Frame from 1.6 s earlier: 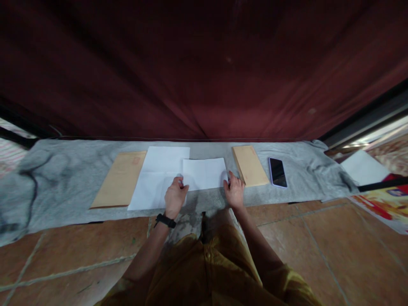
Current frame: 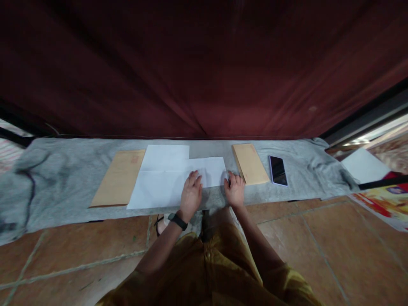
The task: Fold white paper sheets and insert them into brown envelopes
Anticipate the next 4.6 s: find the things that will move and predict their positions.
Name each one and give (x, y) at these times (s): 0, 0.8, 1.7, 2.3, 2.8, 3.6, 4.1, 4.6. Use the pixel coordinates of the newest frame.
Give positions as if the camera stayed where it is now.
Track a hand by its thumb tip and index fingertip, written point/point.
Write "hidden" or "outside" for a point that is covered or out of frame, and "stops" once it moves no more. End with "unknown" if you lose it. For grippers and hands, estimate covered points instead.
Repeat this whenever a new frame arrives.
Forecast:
left hand: (200, 185)/(203, 178) (212, 188)/(213, 177) (207, 172)/(204, 161) (195, 175)/(190, 163) (206, 180)/(204, 169) (207, 180)/(203, 169) (207, 176)/(203, 166) (200, 171)/(194, 161)
right hand: (226, 180)/(229, 173) (208, 171)/(205, 163) (212, 172)/(212, 163) (213, 172)/(212, 163) (211, 169)/(211, 162) (210, 170)/(210, 161) (212, 171)/(214, 162) (212, 170)/(214, 161)

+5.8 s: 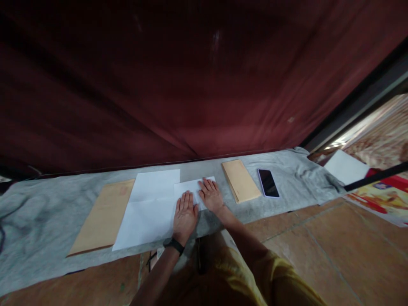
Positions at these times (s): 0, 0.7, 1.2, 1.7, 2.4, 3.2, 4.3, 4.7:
left hand: (196, 206)/(192, 194) (196, 206)/(192, 195) (202, 214)/(195, 201) (201, 222)/(195, 206) (196, 214)/(190, 202) (190, 196)/(183, 186) unknown
right hand: (200, 192)/(199, 183) (213, 193)/(212, 183) (213, 193)/(212, 183) (210, 193)/(211, 183) (210, 201)/(209, 190) (210, 201)/(209, 190) (205, 203)/(204, 191) (196, 215)/(196, 201)

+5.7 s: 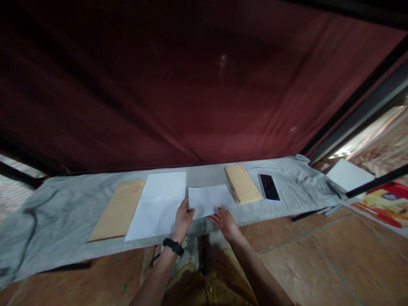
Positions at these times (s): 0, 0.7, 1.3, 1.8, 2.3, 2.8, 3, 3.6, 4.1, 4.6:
left hand: (194, 210)/(190, 199) (190, 208)/(186, 198) (212, 209)/(213, 203) (210, 198)/(210, 192) (210, 202)/(211, 195) (210, 224)/(214, 217) (212, 227)/(214, 217) (214, 228)/(214, 216) (213, 227)/(214, 216) (210, 210)/(212, 203)
right hand: (218, 206)/(218, 210) (214, 214)/(208, 206) (214, 220)/(206, 213) (213, 222)/(206, 215) (213, 223)/(207, 218) (215, 214)/(208, 213) (211, 211)/(205, 205) (207, 194)/(202, 190) (216, 218)/(209, 210) (216, 222)/(210, 216)

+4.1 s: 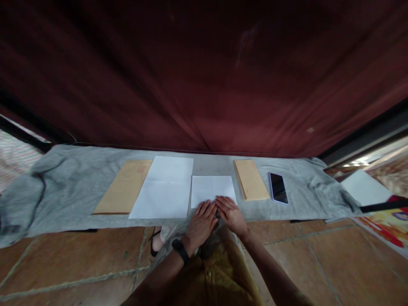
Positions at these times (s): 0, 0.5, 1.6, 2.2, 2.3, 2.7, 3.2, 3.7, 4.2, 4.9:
folded white paper sheet: (213, 191) (213, 191) (213, 190) (213, 192) (212, 192) (214, 188) (216, 184) (214, 201) (213, 196) (213, 189)
left hand: (216, 219)/(218, 208) (215, 201)/(217, 194) (201, 207)/(200, 196) (194, 194)/(190, 190) (194, 193)/(191, 190) (203, 193)/(201, 192) (207, 201)/(215, 196) (203, 220)/(211, 212) (196, 206)/(197, 190) (199, 196)/(192, 182)
right hand: (220, 210)/(213, 201) (220, 214)/(214, 207) (223, 208)/(219, 198) (228, 199)/(231, 188) (228, 199)/(231, 187) (228, 198)/(230, 187) (227, 194)/(231, 181) (225, 213)/(222, 202) (229, 205)/(225, 197) (227, 196)/(230, 186)

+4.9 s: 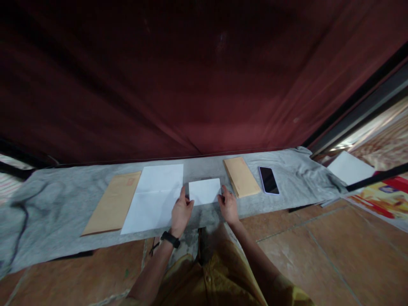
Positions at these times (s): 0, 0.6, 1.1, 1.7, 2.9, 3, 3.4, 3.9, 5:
left hand: (192, 201)/(183, 187) (191, 201)/(182, 187) (194, 202)/(194, 191) (207, 216)/(210, 205) (203, 213)/(197, 201) (202, 208)/(196, 197) (202, 197)/(194, 187) (202, 201)/(195, 190) (194, 200)/(192, 200)
right hand: (220, 197)/(221, 186) (219, 196)/(221, 187) (219, 196)/(220, 187) (206, 197)/(204, 188) (211, 197)/(212, 185) (210, 197)/(212, 185) (208, 201)/(212, 185) (217, 199)/(215, 188) (224, 199)/(216, 190)

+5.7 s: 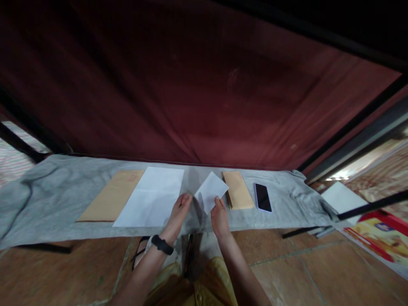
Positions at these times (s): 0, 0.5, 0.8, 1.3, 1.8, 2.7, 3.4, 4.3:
left hand: (193, 196)/(193, 195) (190, 203)/(191, 196) (186, 199)/(187, 189) (184, 201)/(183, 192) (184, 203)/(183, 194) (211, 222)/(213, 215) (212, 222)/(214, 213) (203, 222)/(202, 211)

